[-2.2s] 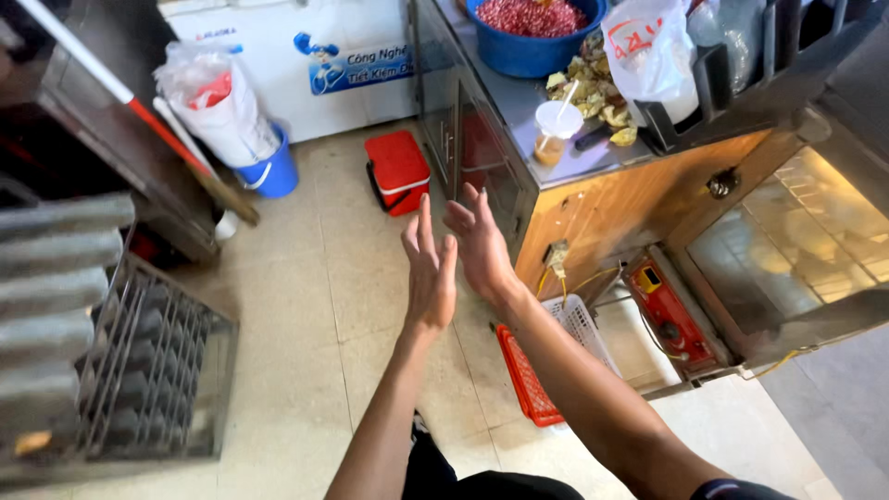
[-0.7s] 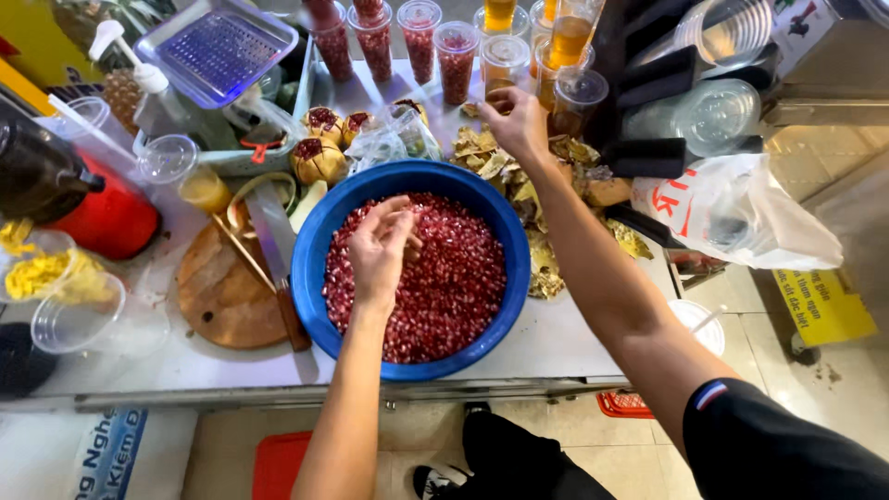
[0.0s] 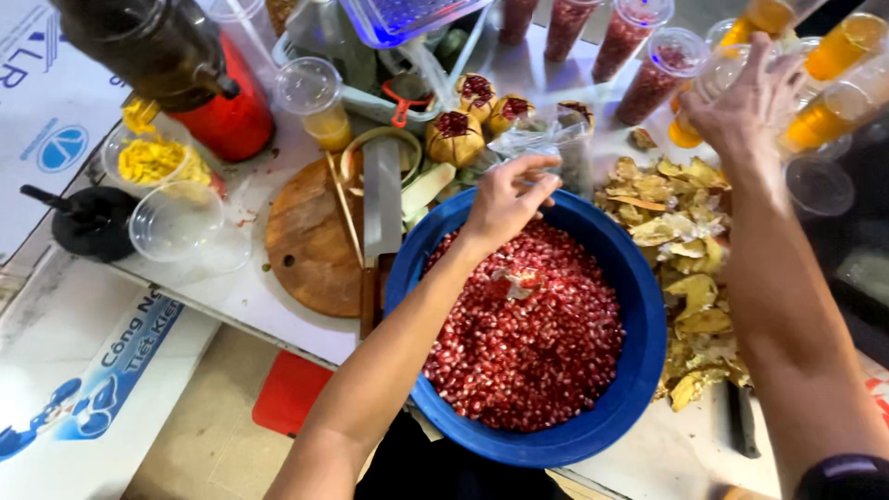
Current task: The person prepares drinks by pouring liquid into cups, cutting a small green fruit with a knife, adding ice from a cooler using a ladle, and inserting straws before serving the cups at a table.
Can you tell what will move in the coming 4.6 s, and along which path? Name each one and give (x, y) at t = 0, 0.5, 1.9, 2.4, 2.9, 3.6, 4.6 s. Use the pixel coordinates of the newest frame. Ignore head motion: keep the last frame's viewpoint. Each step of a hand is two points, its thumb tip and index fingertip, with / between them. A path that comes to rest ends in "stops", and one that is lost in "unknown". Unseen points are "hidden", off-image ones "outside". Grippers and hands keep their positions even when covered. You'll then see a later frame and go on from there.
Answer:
clear plastic cup of amber tea: (706, 100) (368, 150) (285, 172) stops
clear plastic cup of amber tea: hidden hidden (878, 78) (679, 111) (433, 151) (305, 234) (293, 234)
clear plastic cup lid: (729, 69) (367, 141) (386, 203) stops
long knife with wooden handle: (378, 229) (378, 229) (378, 229) (378, 229) (378, 229) (378, 229) (352, 206)
left hand: (553, 182)/(558, 164) (405, 180)/(356, 124) (571, 169)/(578, 132) (553, 157)/(558, 126) (451, 202)/(399, 127) (336, 256)/(292, 224) (322, 257)/(282, 222)
right hand: (683, 97)/(758, 34) (335, 187)/(330, 96) (856, 64)/outside unknown

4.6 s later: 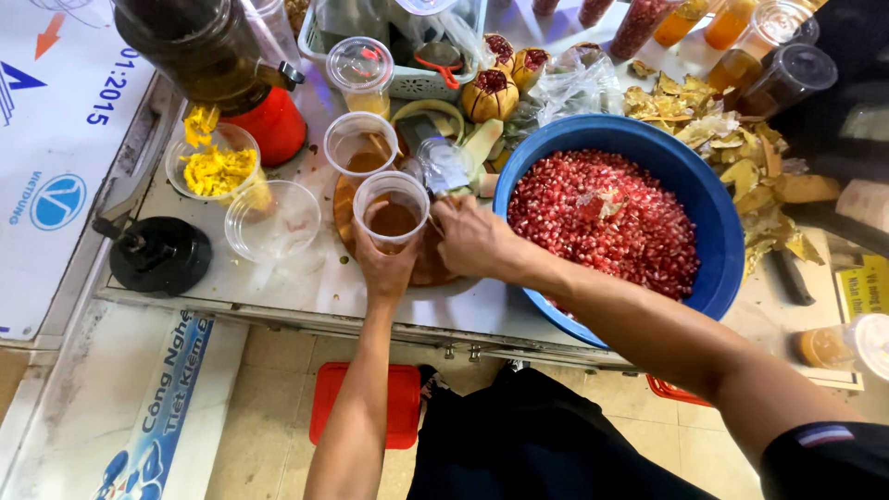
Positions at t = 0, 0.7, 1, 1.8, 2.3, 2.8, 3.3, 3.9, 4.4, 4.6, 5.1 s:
clear plastic cup lid: (443, 165) (443, 184) (422, 193) stops
long knife with wooden handle: (433, 174) (614, 83) (686, 80) (685, 87) (683, 85) (730, 121) (742, 146) (761, 144) (765, 133) (769, 153) (745, 125)
clear plastic bag of small limes: (572, 89) (572, 89) (572, 73) (585, 87) (592, 85) (690, 66) stops
small green lime: hidden hidden hidden hidden hidden (762, 69) hidden hidden (879, 107) (831, 114) (720, 130)
left hand: (424, 227)/(381, 200) (497, 179)/(486, 158) (625, 92)/(628, 80) (585, 38)/(599, 23) (554, 105)/(573, 67) (667, 95)/(667, 80) (698, 119)/(700, 112) (722, 120)/(727, 116) (751, 129)/(752, 124) (692, 154)/(689, 146) (572, 94)/(577, 89)
right hand: (451, 250)/(448, 226) (653, 165)/(669, 101) (701, 159)/(709, 111) (704, 160)/(716, 116) (704, 161)/(713, 117) (729, 184)/(756, 147) (773, 229)/(789, 200) (797, 229)/(804, 200) (798, 217)/(801, 193) (791, 215)/(789, 196) (771, 200)/(769, 186)

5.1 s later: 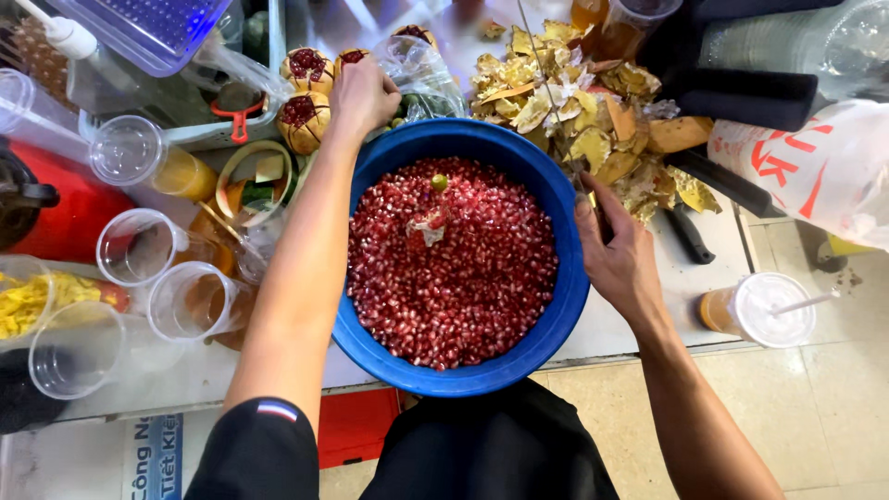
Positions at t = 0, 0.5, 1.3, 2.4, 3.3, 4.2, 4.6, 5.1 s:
long knife with wooden handle: (553, 108) (557, 120) (540, 130) (580, 133) (559, 114) (561, 115) (569, 117) (568, 110)
small green lime: hidden (422, 81) hidden (510, 179) (495, 172) stops
small green lime: hidden hidden hidden hidden (418, 79) hidden hidden (548, 92)
left hand: (395, 99)/(401, 91) (419, 86)/(422, 62) (497, 96)/(502, 84) (513, 180)/(513, 162) (410, 74)/(417, 67) (518, 83)/(524, 75) (525, 84)/(531, 76) (542, 104)/(546, 88)
right hand: (578, 203)/(589, 176) (574, 205)/(585, 177) (576, 231)/(589, 187) (598, 199)/(605, 173) (583, 195)/(592, 171) (593, 221)/(609, 179) (601, 222)/(612, 182) (599, 203)/(605, 172)

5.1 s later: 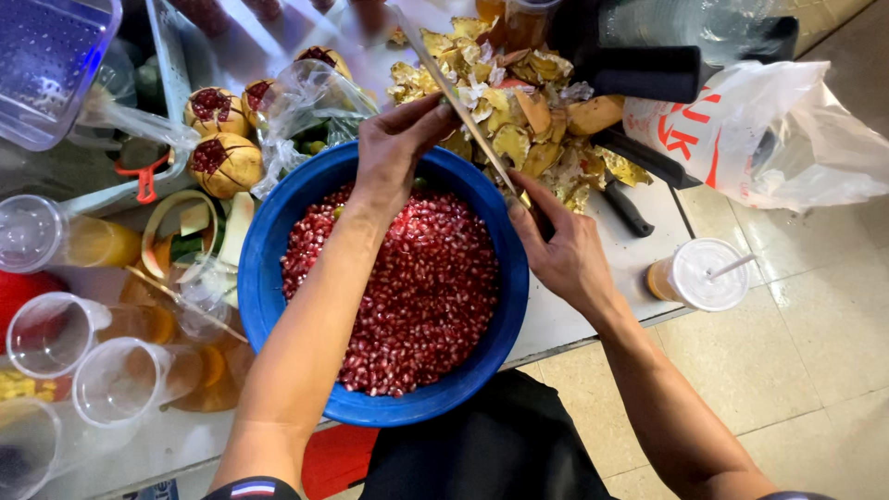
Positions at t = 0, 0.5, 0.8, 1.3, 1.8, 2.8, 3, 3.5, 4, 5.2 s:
long knife with wooden handle: (465, 118) (475, 111) (459, 113) (443, 126) (467, 105) (455, 134) (457, 136) (456, 127) (483, 72) (481, 114)
small green lime: (446, 101) (474, 227) stops
small green lime: hidden hidden hidden (384, 94) (426, 100) hidden hidden (443, 94) (431, 108) (244, 256)
left hand: (441, 115)/(445, 96) (315, 127)/(313, 115) (323, 152)/(323, 133) (364, 97)/(379, 80) (431, 123)/(425, 81) (416, 101)/(420, 85) (415, 105)/(418, 89) (423, 107)/(429, 91) (422, 123)/(420, 91) (129, 189)/(93, 190)
right hand: (513, 207)/(517, 172) (510, 193)/(514, 162) (502, 205)/(510, 176) (485, 212)/(491, 179) (514, 212)/(516, 181) (512, 232)/(520, 189) (515, 237)/(521, 192) (516, 229)/(520, 185) (517, 148)/(532, 110) (252, 275)/(247, 241)

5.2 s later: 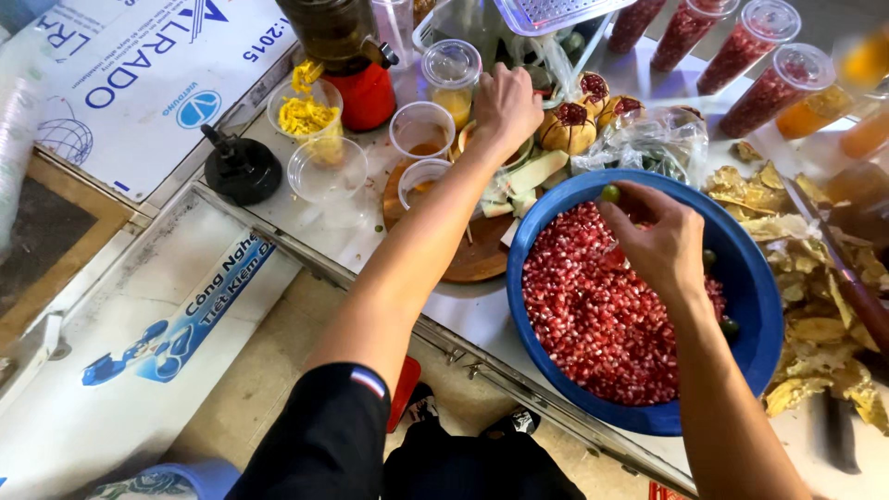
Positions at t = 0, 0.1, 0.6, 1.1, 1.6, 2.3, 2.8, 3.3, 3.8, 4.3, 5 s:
small green lime: hidden hidden hidden hidden hidden hidden hidden hidden hidden (579, 169) (415, 107)
small green lime: (610, 193) (610, 199) (637, 199) (512, 137) (425, 122) (431, 118) (440, 117) (457, 97) hidden hidden hidden
small red-handled strainer: hidden hidden (538, 54) (422, 101) (414, 130) (423, 132) (422, 127) (413, 106) (424, 121) stops
left hand: (537, 94)/(520, 77) (519, 101)/(517, 89) (521, 57)/(526, 55) (365, 121)/(376, 125) (389, 147)/(386, 158) (410, 145)/(407, 164) (411, 143)/(409, 163) (391, 125)/(394, 151) (403, 135)/(394, 156) (406, 136)/(398, 158) (406, 135)/(406, 154)
right hand: (607, 208)/(616, 186) (604, 211)/(618, 186) (629, 210)/(638, 188) (513, 147)/(518, 124) (424, 135)/(433, 128) (420, 131)/(439, 120) (429, 111)/(452, 127) (452, 94)/(473, 126) (634, 206)/(641, 203) (576, 177)/(583, 158) (413, 120)/(428, 113)

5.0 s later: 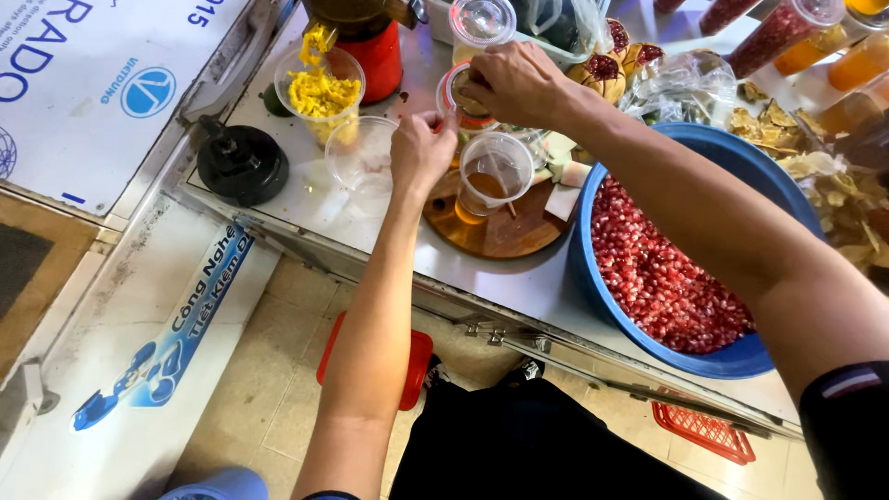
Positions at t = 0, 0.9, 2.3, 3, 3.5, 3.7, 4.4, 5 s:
small green lime: hidden hidden hidden hidden hidden (772, 186) (541, 135) (497, 143)
small red-handled strainer: (469, 94) (471, 96) (472, 89) (468, 95) (477, 96) (468, 96) (497, 156) (493, 160)
left hand: (454, 108)/(449, 129) (457, 108)/(449, 130) (457, 105)/(447, 131) (449, 111)/(436, 130) (456, 110)/(445, 142) (452, 112)/(440, 136) (474, 174)/(459, 197) (478, 174)/(465, 194)
right hand: (465, 91)/(478, 81) (467, 86)/(491, 94) (489, 90)/(516, 94) (599, 75)/(611, 97) (742, 213)/(753, 196) (753, 192)/(761, 176) (548, 144)/(535, 122) (492, 165)/(509, 151)

